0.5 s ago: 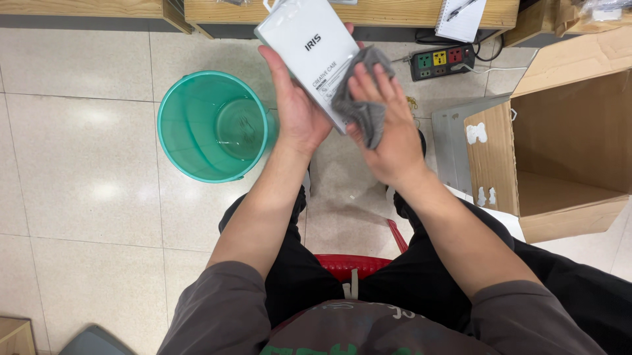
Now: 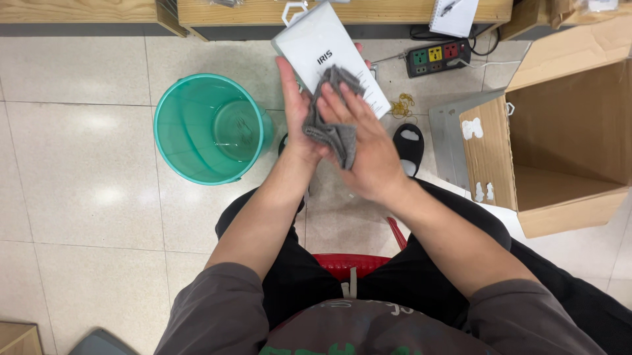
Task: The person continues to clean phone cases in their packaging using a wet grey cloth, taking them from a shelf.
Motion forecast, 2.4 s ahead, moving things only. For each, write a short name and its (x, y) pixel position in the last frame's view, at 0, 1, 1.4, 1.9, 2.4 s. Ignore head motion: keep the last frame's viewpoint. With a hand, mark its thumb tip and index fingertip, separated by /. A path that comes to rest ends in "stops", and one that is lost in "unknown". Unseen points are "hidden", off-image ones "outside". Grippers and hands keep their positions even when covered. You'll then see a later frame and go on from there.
white IRIS phone case package: (333, 65) (353, 79) (382, 100) (370, 126) (338, 94)
grey cloth: (333, 116) (355, 97) (351, 93) (384, 77) (469, 52)
left hand: (280, 67)/(351, 52) (312, 71)/(357, 62) (348, 97)/(367, 76) (364, 95)/(393, 121) (302, 58)/(371, 73)
right hand: (322, 149)/(324, 104) (334, 130)/(352, 74) (334, 138)/(340, 79) (373, 118)/(367, 62) (518, 38)/(479, 27)

